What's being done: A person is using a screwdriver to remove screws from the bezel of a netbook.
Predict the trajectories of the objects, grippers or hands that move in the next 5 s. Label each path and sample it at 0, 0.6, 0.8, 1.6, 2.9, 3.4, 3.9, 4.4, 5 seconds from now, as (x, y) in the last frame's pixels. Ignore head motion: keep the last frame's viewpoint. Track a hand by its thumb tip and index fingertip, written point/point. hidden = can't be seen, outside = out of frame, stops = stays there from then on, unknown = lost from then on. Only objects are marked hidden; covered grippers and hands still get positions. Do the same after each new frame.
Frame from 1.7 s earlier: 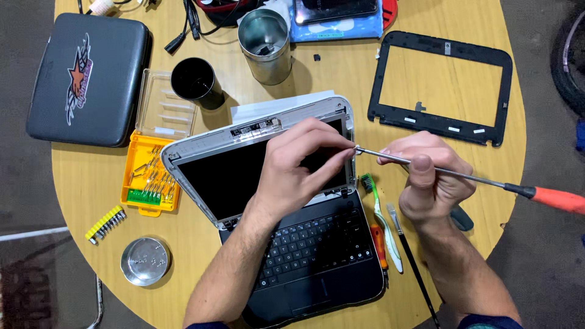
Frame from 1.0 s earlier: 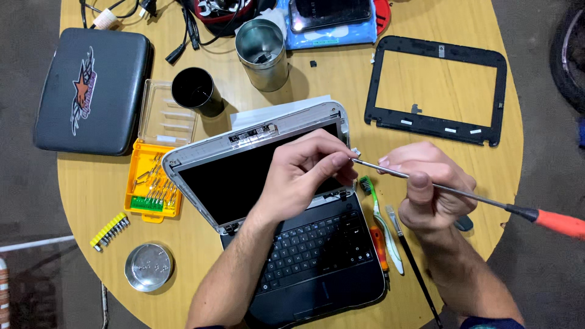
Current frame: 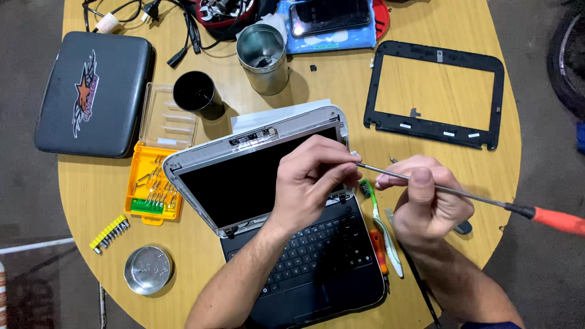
long screwdriver with orange handle: (501, 205) (500, 197) (497, 196) (497, 197) (495, 196) (495, 188) (494, 168) (492, 170) (492, 174)
left hand: (356, 166)/(359, 158) (352, 163)/(356, 142) (351, 162)/(355, 154) (357, 168)/(357, 154) (347, 159)/(350, 157) (344, 157)/(348, 155) (345, 158)/(349, 156) (346, 157)/(350, 151) (344, 163)/(332, 119)
right hand: (422, 168)/(397, 181) (425, 165)/(400, 178) (422, 165)/(396, 180) (421, 165)/(396, 178) (410, 159)/(391, 177) (406, 158)/(388, 173) (398, 156)/(384, 162) (396, 161)/(388, 158) (404, 157)/(396, 156)

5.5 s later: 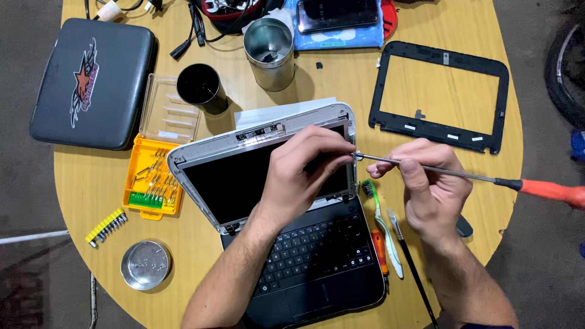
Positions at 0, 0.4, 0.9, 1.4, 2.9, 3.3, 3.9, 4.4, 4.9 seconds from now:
long screwdriver with orange handle: (494, 180) (493, 181) (491, 182) (485, 184) (474, 196) (472, 199) (459, 217) (489, 206) (497, 182)
left hand: (350, 154)/(357, 145) (349, 153)/(355, 148) (353, 157)/(355, 146) (334, 136)/(310, 102) (336, 138)/(307, 112) (337, 137)/(307, 112) (337, 138)/(308, 114) (334, 135)/(322, 108) (354, 170)/(354, 161)
right hand: (404, 160)/(399, 159) (405, 160)/(398, 159) (404, 161)/(398, 159) (398, 145)/(396, 146) (391, 146)/(391, 148) (388, 146)/(390, 147) (383, 150)/(386, 159) (410, 156)/(399, 170) (419, 160)/(402, 179)

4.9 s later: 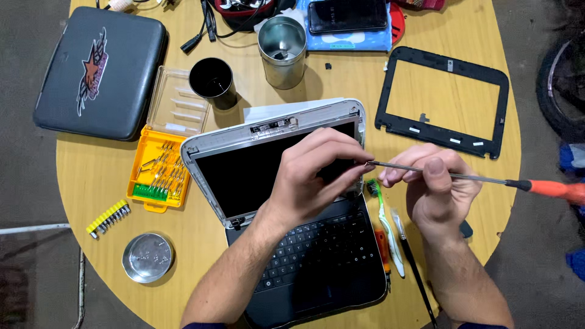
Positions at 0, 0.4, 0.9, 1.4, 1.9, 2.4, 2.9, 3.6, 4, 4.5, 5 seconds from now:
long screwdriver with orange handle: (505, 182) (503, 181) (432, 191) (258, 275) (203, 267) (194, 270) (203, 266) (365, 257) (420, 258) (448, 282) (457, 302)
left hand: (368, 166)/(368, 158) (374, 169)/(367, 157) (303, 195)/(299, 186) (119, 261)/(116, 257) (119, 268)/(106, 259) (122, 266)/(109, 259) (116, 273)/(100, 266) (271, 278)/(267, 271) (319, 268)/(317, 262) (319, 263)/(322, 262) (325, 272)/(325, 269)
right hand: (429, 159)/(411, 178) (429, 158)/(411, 177) (395, 176)/(389, 193) (221, 274)/(218, 272) (168, 261)/(171, 255) (161, 256)/(163, 249) (168, 261)/(169, 257) (328, 256)/(310, 260) (370, 252)/(352, 255) (380, 265)/(363, 262) (382, 278)/(365, 275)

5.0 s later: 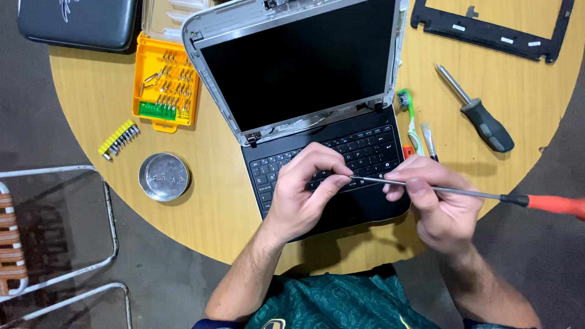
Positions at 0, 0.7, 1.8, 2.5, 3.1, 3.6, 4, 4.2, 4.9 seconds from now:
long screwdriver with orange handle: (498, 196) (540, 167) (551, 49) (538, 63) (538, 64) (537, 60) (536, 57) (539, 54) (531, 66)
left hand: (346, 174)/(346, 173) (370, 165)/(360, 123) (381, 26)/outside (376, 32)/outside (374, 34)/outside stops
right hand: (410, 180)/(390, 179) (438, 151)/(420, 151) (462, 3)/(444, 8) (453, 5)/(441, 10) (453, 6)/(440, 12) (451, 8)/(439, 12) stops

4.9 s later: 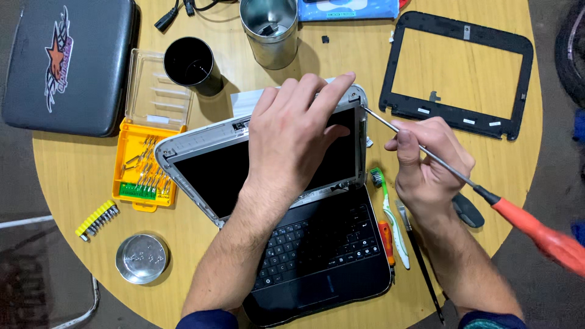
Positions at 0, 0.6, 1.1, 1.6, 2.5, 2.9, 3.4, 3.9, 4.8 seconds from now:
long screwdriver with orange handle: (481, 191) (472, 204) (473, 199) (472, 201) (480, 185) (445, 183) (444, 184) (449, 185) (442, 274)
open black and white netbook: (292, 207) (294, 209) (293, 207) (293, 207) (293, 205) (289, 202) (291, 199) (288, 201) (282, 218)
left hand: (343, 135)/(346, 77) (344, 133)/(345, 77) (342, 134)/(345, 77) (344, 133)/(344, 76) (369, 113)/(381, 106) (341, 109)/(334, 45) (348, 105)/(310, 72) (344, 111)/(308, 74) (354, 119)/(350, 119)
right hand: (403, 130)/(395, 125) (395, 133)/(391, 135) (397, 125)/(410, 157) (384, 134)/(411, 161) (422, 137)/(418, 134) (379, 138)/(394, 141) (374, 140)/(396, 138) (385, 121)/(387, 160) (401, 198)/(421, 214)

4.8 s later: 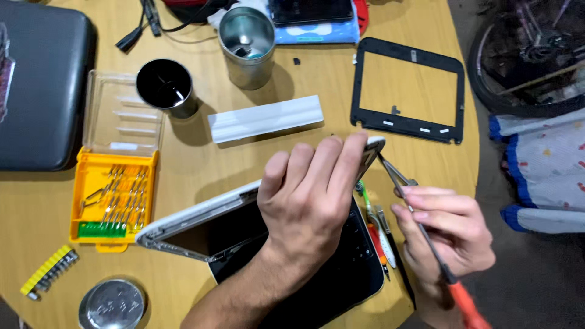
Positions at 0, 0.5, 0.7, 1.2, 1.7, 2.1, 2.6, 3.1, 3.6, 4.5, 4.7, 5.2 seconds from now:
long screwdriver with orange handle: (443, 268) (429, 276) (435, 279) (510, 306) outside (368, 323) (344, 325) (326, 302) (329, 300) (325, 298) (319, 324) outside
open black and white netbook: (279, 238) (284, 236) (285, 235) (280, 234) (294, 236) (294, 236) (290, 230) (284, 213) (287, 222) (284, 212) stops
left hand: (363, 135)/(356, 136) (371, 143)/(369, 143) (368, 145)/(370, 145) (369, 141)/(358, 130) outside outside outside/(285, 320) (254, 325)/(268, 304) (260, 323)/(273, 302) (251, 319)/(260, 309) outside outside
right hand: (395, 203)/(417, 216) (395, 198)/(414, 236) (406, 195)/(415, 239) (444, 224)/(463, 256) outside (409, 206)/(426, 181) (360, 139)/(351, 153) (367, 141)/(353, 154) (359, 159)/(358, 175) (377, 196)/(381, 156) outside/(341, 317) outside

